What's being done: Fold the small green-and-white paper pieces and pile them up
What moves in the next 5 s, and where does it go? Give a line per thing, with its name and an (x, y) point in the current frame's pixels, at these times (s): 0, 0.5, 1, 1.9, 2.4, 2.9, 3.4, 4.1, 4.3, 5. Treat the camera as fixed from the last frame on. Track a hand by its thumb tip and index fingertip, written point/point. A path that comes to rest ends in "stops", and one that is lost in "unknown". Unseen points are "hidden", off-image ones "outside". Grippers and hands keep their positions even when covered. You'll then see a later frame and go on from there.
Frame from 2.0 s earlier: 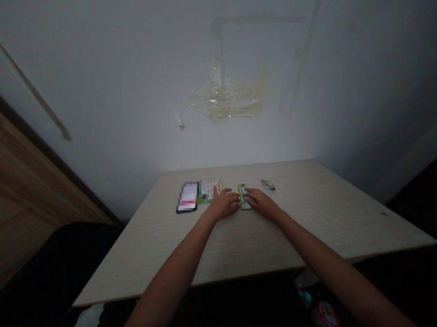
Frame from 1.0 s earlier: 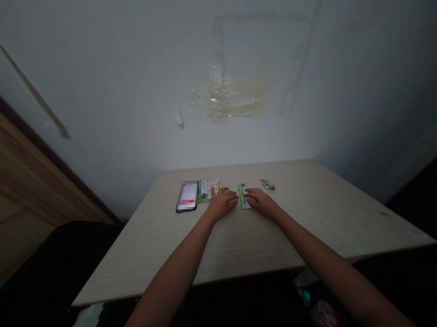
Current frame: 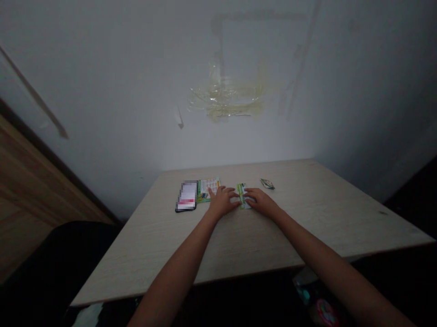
right hand: (246, 201)/(242, 196) (246, 201)/(242, 196) (246, 202)/(242, 196) (248, 201)/(243, 196) (251, 204)/(243, 195) (253, 208)/(243, 194) (252, 208)/(243, 194) (251, 201)/(248, 201) (251, 200)/(250, 201) (250, 193)/(246, 192)

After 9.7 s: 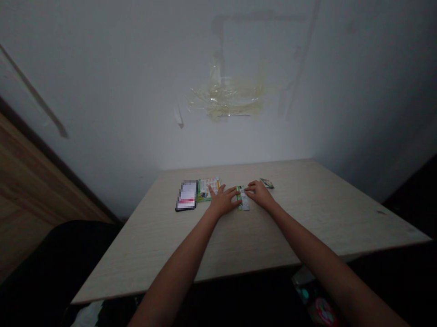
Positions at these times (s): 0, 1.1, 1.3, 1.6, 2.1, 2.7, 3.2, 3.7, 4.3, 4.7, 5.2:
right hand: (245, 192)/(244, 190) (246, 197)/(245, 192) (247, 199)/(246, 193) (248, 204)/(245, 192) (249, 205)/(245, 192) (250, 210)/(245, 192) (250, 208)/(245, 192) (250, 210)/(245, 192) (250, 200)/(249, 200) (249, 197)/(248, 196) (248, 191)/(246, 191)

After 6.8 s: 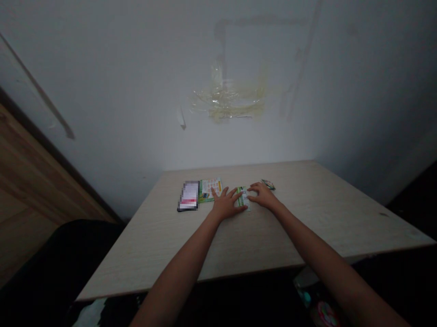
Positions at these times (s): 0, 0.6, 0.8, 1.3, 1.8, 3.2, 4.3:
right hand: (248, 197)/(248, 191) (250, 205)/(247, 192) (250, 201)/(248, 192) (251, 206)/(248, 192) (252, 212)/(248, 191) (249, 194)/(249, 194) (248, 190)/(245, 186)

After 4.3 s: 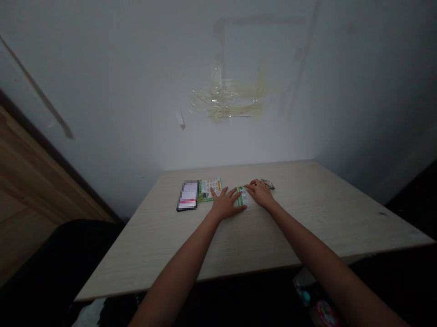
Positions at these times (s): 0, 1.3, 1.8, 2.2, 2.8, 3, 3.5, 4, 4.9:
right hand: (248, 189)/(245, 186) (248, 201)/(246, 191) (250, 208)/(246, 191) (251, 212)/(246, 192) (250, 198)/(248, 198) (251, 196)/(247, 194) (249, 193)/(245, 187) (249, 195)/(246, 188) (249, 201)/(244, 195)

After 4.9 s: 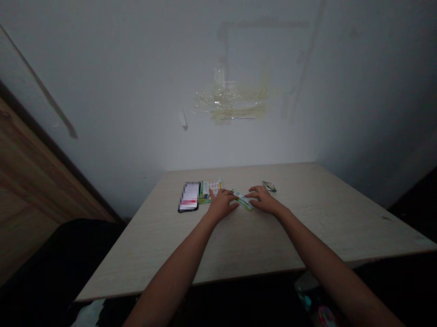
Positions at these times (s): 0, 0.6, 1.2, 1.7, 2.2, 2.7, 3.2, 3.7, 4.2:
left hand: (239, 204)/(239, 199) (239, 204)/(240, 198) (239, 202)/(240, 201) (239, 201)/(236, 192) (237, 202)/(235, 193) (240, 202)/(237, 198) (238, 203)/(239, 198) (242, 213)/(240, 199) (242, 208)/(239, 199)
right hand: (250, 203)/(245, 197) (250, 207)/(244, 197) (247, 206)/(244, 198) (247, 199)/(245, 198) (253, 194)/(247, 186) (251, 201)/(247, 199) (250, 204)/(244, 200) (249, 212)/(244, 198) (248, 208)/(245, 199)

